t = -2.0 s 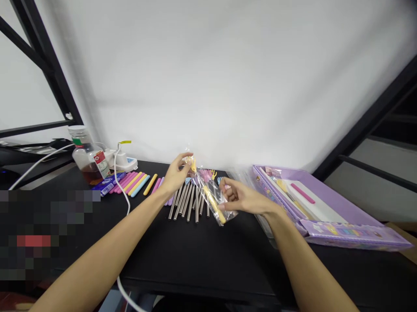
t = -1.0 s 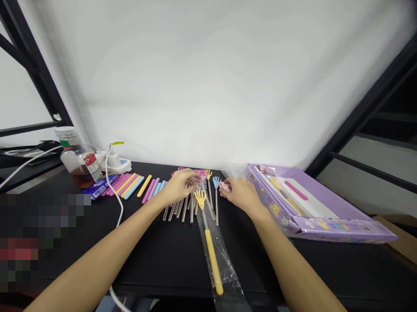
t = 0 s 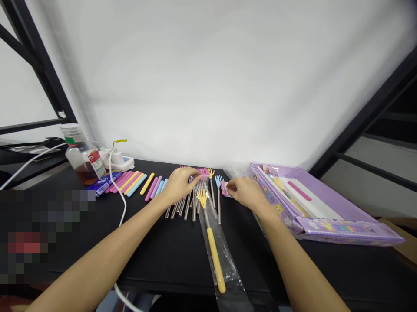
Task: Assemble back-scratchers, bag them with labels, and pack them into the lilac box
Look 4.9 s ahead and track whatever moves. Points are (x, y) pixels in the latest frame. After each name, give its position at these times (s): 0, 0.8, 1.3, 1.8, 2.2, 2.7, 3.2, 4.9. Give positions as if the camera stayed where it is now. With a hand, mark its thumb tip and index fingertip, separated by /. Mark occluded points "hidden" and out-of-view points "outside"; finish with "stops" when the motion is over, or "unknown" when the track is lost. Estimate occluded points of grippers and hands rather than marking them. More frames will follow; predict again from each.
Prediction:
pink label card: hidden hidden hidden (226, 186) (228, 187) (227, 188) (229, 181) (201, 175)
left hand: (200, 177)/(202, 177) (201, 177)/(202, 178) (202, 178)/(202, 179) (201, 177)/(201, 179) (201, 177)/(201, 179) (201, 177)/(202, 179) (203, 174)/(200, 182) (205, 166)/(199, 178)
right hand: (231, 190)/(227, 190) (223, 186)/(224, 184) (223, 186)/(225, 183) (231, 197)/(226, 183) (233, 193)/(229, 186) (233, 193)/(228, 188) (231, 188)/(230, 180) (206, 173)/(201, 173)

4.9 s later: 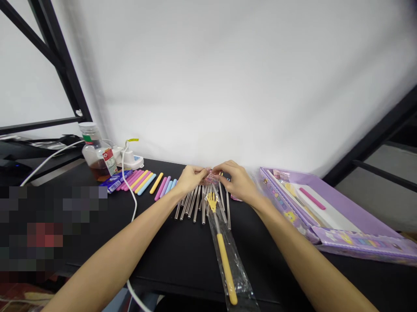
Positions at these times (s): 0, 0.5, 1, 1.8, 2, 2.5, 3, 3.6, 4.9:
yellow back-scratcher in clear bag: (222, 245) (223, 246) (223, 246) (225, 248) (226, 252) (229, 226) (244, 206) (314, 199) (294, 196)
pink label card: (211, 177) (212, 178) (212, 179) (216, 182) (216, 183) (215, 165) (214, 157) (289, 161) (277, 170)
left hand: (216, 168)/(209, 180) (217, 168)/(212, 179) (216, 168)/(211, 178) (220, 183)/(215, 177) (222, 191)/(219, 173) (220, 179)/(209, 156) (221, 168)/(204, 150) (292, 199)/(294, 193) (209, 188)/(212, 190)
right hand: (217, 175)/(212, 175) (218, 175)/(214, 176) (217, 177)/(208, 176) (218, 186)/(220, 183) (219, 184)/(223, 185) (221, 188)/(224, 189) (225, 191)/(228, 194) (292, 187)/(299, 189) (229, 198)/(231, 196)

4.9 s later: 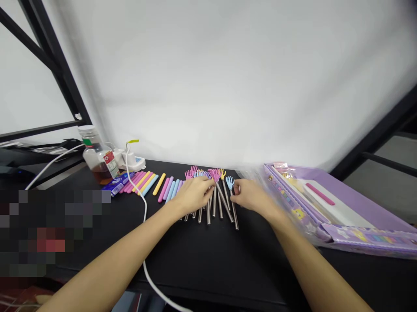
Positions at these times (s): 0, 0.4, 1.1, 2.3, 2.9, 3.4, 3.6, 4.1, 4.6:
telescopic metal rod with blue claw: (233, 201) (232, 198) (225, 189) (227, 188) (254, 162) (255, 176) (254, 176) (247, 183) (237, 172)
light blue handle sleeve: (175, 190) (175, 190) hidden (184, 176) (205, 179) (204, 181) (203, 182) (207, 188) (202, 179)
left hand: (212, 187)/(215, 189) (217, 194)/(219, 195) (177, 197)/(193, 178) (189, 178)/(193, 161) (217, 180)/(218, 176) (216, 184)/(215, 179) (215, 186)/(214, 182) (223, 190)/(220, 189) (214, 181)/(212, 177)
right hand: (233, 197)/(235, 194) (230, 196)/(233, 191) (224, 187)/(229, 183) (224, 186)/(224, 178) (244, 164)/(248, 162) (256, 155)/(250, 174) (251, 159)/(252, 183) (233, 169)/(239, 191) (237, 165)/(242, 170)

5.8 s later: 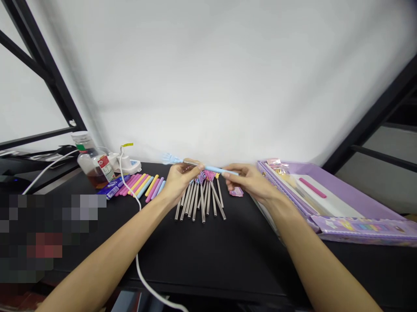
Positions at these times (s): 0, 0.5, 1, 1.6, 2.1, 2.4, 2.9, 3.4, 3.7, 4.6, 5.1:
telescopic metal rod with blue claw: (182, 161) (207, 164) (218, 167) (220, 163) (219, 161) (219, 164) (217, 161) (226, 161) (217, 164) (210, 166) (210, 173)
light blue handle sleeve: (222, 171) (240, 158) (284, 154) (305, 155) (318, 159) (315, 160) (335, 161) (379, 172) (290, 161) (259, 162) (248, 167)
left hand: (204, 164)/(201, 163) (199, 161)/(198, 167) (200, 175)/(198, 179) (188, 169)/(189, 170) (179, 162)/(185, 157) (184, 167)/(193, 163) (182, 162)/(189, 157) (172, 159)/(173, 160) (196, 168)/(197, 165) (198, 163)/(190, 164) (210, 169)/(199, 170)
right hand: (225, 172)/(223, 173) (251, 149)/(250, 154) (259, 147)/(259, 158) (281, 148)/(281, 156) (287, 148)/(281, 158) (288, 148)/(281, 160) (298, 155)/(294, 158) (325, 164)/(325, 166) (255, 160)/(260, 164) (257, 158)/(252, 160) (239, 164)/(235, 167)

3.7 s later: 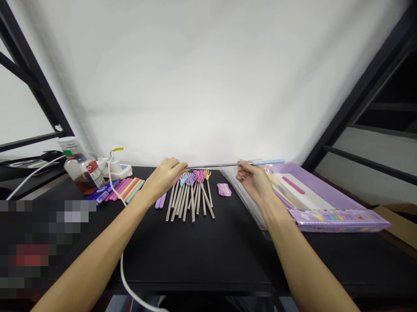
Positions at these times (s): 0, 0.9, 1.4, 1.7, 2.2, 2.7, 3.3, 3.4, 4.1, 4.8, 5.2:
telescopic metal rod with blue claw: (205, 166) (198, 169) (198, 174) (198, 177) (189, 173) (193, 180) (186, 160) (191, 156) (220, 174) (219, 167) (220, 174)
light blue handle sleeve: (268, 162) (241, 164) (232, 168) (229, 169) (217, 169) (218, 184) (208, 189) (203, 194) (174, 180) (150, 168) (166, 179)
left hand: (186, 171)/(187, 168) (187, 166)/(180, 167) (198, 171)/(188, 173) (198, 172)/(188, 175) (190, 169)/(183, 167) (188, 171)/(188, 169) (197, 169)/(197, 173) (200, 171)/(201, 179) (198, 177)/(197, 176) (180, 171)/(179, 171) (196, 178)/(198, 175)
right hand: (239, 161)/(244, 165) (239, 160)/(236, 161) (224, 165)/(221, 169) (221, 167)/(220, 173) (231, 161)/(233, 171) (213, 184)/(211, 191) (203, 183)/(201, 189) (199, 186)/(201, 198) (223, 165)/(227, 169) (247, 159)/(251, 165) (220, 167)/(222, 173)

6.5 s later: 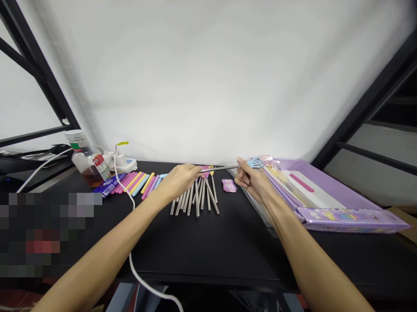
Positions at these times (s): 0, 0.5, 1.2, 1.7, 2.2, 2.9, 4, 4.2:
telescopic metal rod with blue claw: (228, 167) (226, 174) (218, 173) (218, 174) (216, 168) (220, 167) (196, 154) (200, 156)
light blue handle sleeve: (166, 176) (169, 184) (175, 197) (185, 190) (194, 184) (188, 202) (215, 174) (223, 175)
empty clear plastic bag: hidden hidden hidden hidden (256, 189) (258, 186) (189, 174) (188, 170)
left hand: (201, 174)/(202, 173) (213, 179)/(212, 181) (209, 177)/(206, 190) (207, 180)/(208, 181) (211, 177)/(211, 175) (217, 177)/(216, 184) (196, 166)/(193, 159) (195, 168)/(188, 156)
right hand: (235, 159)/(242, 176) (216, 169)/(222, 182) (219, 170)/(219, 174) (218, 168)/(224, 180) (246, 167)/(245, 168) (259, 172)/(254, 167) (215, 171)/(213, 171) (218, 173)/(217, 172)

